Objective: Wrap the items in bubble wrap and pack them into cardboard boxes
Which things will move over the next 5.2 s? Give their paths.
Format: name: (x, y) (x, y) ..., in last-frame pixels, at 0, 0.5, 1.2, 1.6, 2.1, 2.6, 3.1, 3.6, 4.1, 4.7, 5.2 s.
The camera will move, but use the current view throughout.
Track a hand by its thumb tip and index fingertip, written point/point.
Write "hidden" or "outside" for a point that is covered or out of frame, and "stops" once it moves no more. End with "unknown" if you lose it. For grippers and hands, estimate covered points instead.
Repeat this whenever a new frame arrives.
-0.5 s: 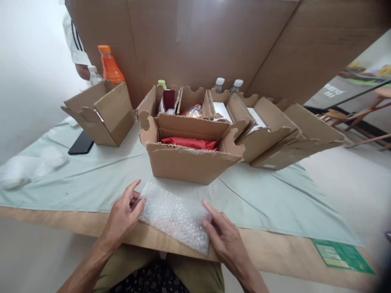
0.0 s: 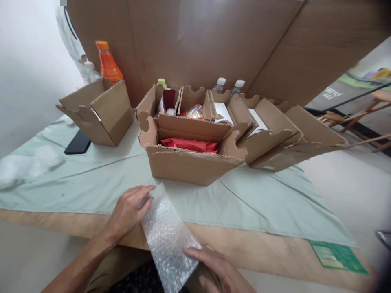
bubble wrap sheet: (168, 238) (165, 232) (160, 212) (159, 216) (159, 211) (159, 216) (152, 222) (169, 246) (255, 134) (185, 144) (161, 147)
left hand: (149, 194)/(157, 188) (157, 260)/(164, 228) (148, 234)/(150, 211) (146, 241)/(152, 234) (149, 230)/(152, 219) (150, 215)/(152, 206) (148, 229)/(142, 198) (166, 245)/(170, 208) (155, 166)/(163, 161) (156, 171)/(163, 160) (161, 170)/(148, 145)
right hand: (202, 277)/(187, 250) (183, 272)/(172, 264) (168, 250)/(160, 239) (168, 239)/(163, 234) (168, 232)/(161, 227) (167, 229)/(164, 220) (165, 233)/(159, 226) (175, 242)/(173, 243) (260, 142)/(266, 134) (166, 148)/(161, 154) (233, 172)/(237, 159)

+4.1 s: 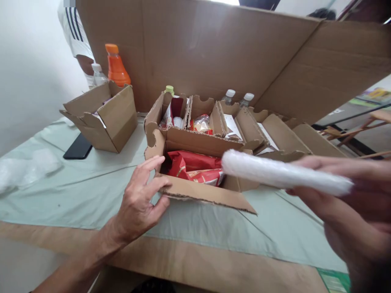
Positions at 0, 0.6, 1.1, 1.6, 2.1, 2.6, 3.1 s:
bubble wrap sheet: (284, 173) (196, 165) (167, 162) stops
cardboard box with red snack packets: (195, 173) (195, 175) (196, 167) (176, 192) (153, 194) (100, 172) (109, 155)
left hand: (162, 187)/(172, 183) (162, 192)/(172, 182) (166, 187)/(153, 158) (151, 239)/(143, 207) (128, 247)/(111, 217) (115, 241)/(79, 218) (118, 218)/(95, 193)
right hand: (287, 181)/(295, 173) (172, 163)/(166, 169) (245, 197)/(247, 181) (214, 243)/(218, 229) (181, 218)/(187, 199) (133, 162)/(139, 140) (142, 167)/(144, 156)

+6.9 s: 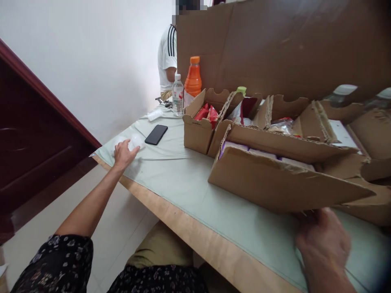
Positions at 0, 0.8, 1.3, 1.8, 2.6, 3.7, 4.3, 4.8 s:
cardboard box with purple and white packs: (284, 169) (269, 169) stops
bubble wrap sheet: (134, 144) (217, 217) (220, 218) (231, 225) (242, 230) (233, 226) (240, 232) (242, 231)
left hand: (140, 147)/(136, 142) (233, 267)/(245, 249) (194, 210)/(197, 204) (192, 205)/(187, 196) (198, 204)/(198, 190) (195, 201)/(191, 194) (198, 204)/(196, 189) (196, 203)/(199, 204)
right hand: (318, 201)/(311, 203) (323, 269)/(312, 255) (224, 236)/(220, 228) (280, 249)/(286, 243) (301, 264)/(305, 254) (283, 240)/(280, 235) (291, 249)/(294, 231) (297, 252)/(283, 243)

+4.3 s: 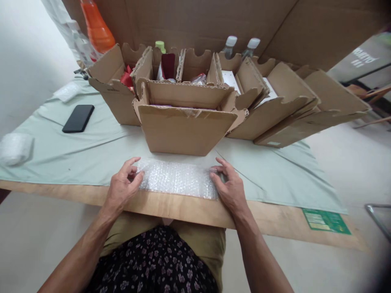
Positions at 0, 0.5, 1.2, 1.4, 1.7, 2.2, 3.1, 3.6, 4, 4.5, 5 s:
bubble wrap sheet: (178, 178) (179, 176) (177, 171) (168, 183) (129, 179) (125, 169) (127, 165) (130, 168) (131, 165) (132, 167) (133, 168)
left hand: (142, 172)/(139, 160) (139, 172)/(144, 171) (141, 169)/(147, 167) (129, 166)/(135, 165) (124, 145)/(132, 143) (113, 205)/(120, 188) (116, 187)/(116, 173) (116, 185)/(122, 177) (119, 178)/(123, 169) (120, 173)/(124, 166) (109, 183)/(110, 173)
right hand: (213, 173)/(214, 160) (215, 173)/(209, 171) (209, 169)/(203, 167) (201, 186)/(195, 184) (139, 237)/(136, 210) (136, 211)/(136, 191) (143, 190)/(135, 186) (143, 179)/(137, 177) (142, 184)/(134, 181) (143, 177)/(136, 170) (143, 176)/(136, 172)

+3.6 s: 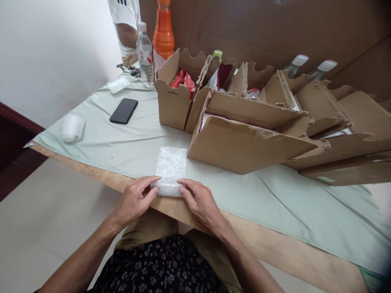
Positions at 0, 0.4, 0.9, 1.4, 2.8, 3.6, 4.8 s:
bubble wrap sheet: (170, 173) (170, 169) (172, 172) (172, 173) (341, 145) (218, 189) (211, 189)
left hand: (156, 186)/(161, 179) (158, 180)/(161, 171) (159, 175)/(163, 168) (153, 185)/(149, 172) (236, 172)/(249, 153) (200, 182)/(182, 156) (190, 194)/(194, 177)
right hand: (182, 187)/(175, 182) (179, 192)/(171, 186) (183, 185)/(176, 176) (182, 184)/(174, 178) (350, 165)/(352, 154) (248, 201)/(243, 201) (221, 203)/(223, 185)

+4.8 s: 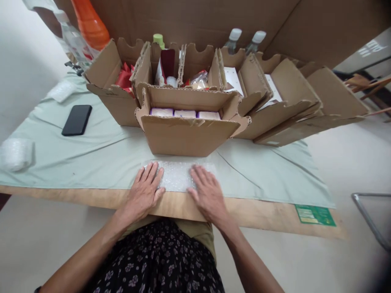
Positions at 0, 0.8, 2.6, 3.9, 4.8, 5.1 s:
cardboard box with purple and white packs: (186, 122) (186, 122) (186, 122) (120, 155) (39, 138) (66, 91)
bubble wrap sheet: (177, 177) (179, 180) (196, 110) (114, 150) stops
left hand: (161, 186)/(162, 170) (144, 178)/(142, 168) (152, 100)/(158, 102) (110, 190)/(75, 166) (57, 157)/outside (90, 114)/(23, 103)
right hand: (186, 187)/(186, 171) (212, 180)/(213, 179) (244, 109)/(233, 115) (153, 153)/(154, 133) (121, 144)/(121, 138) (122, 146)/(120, 145)

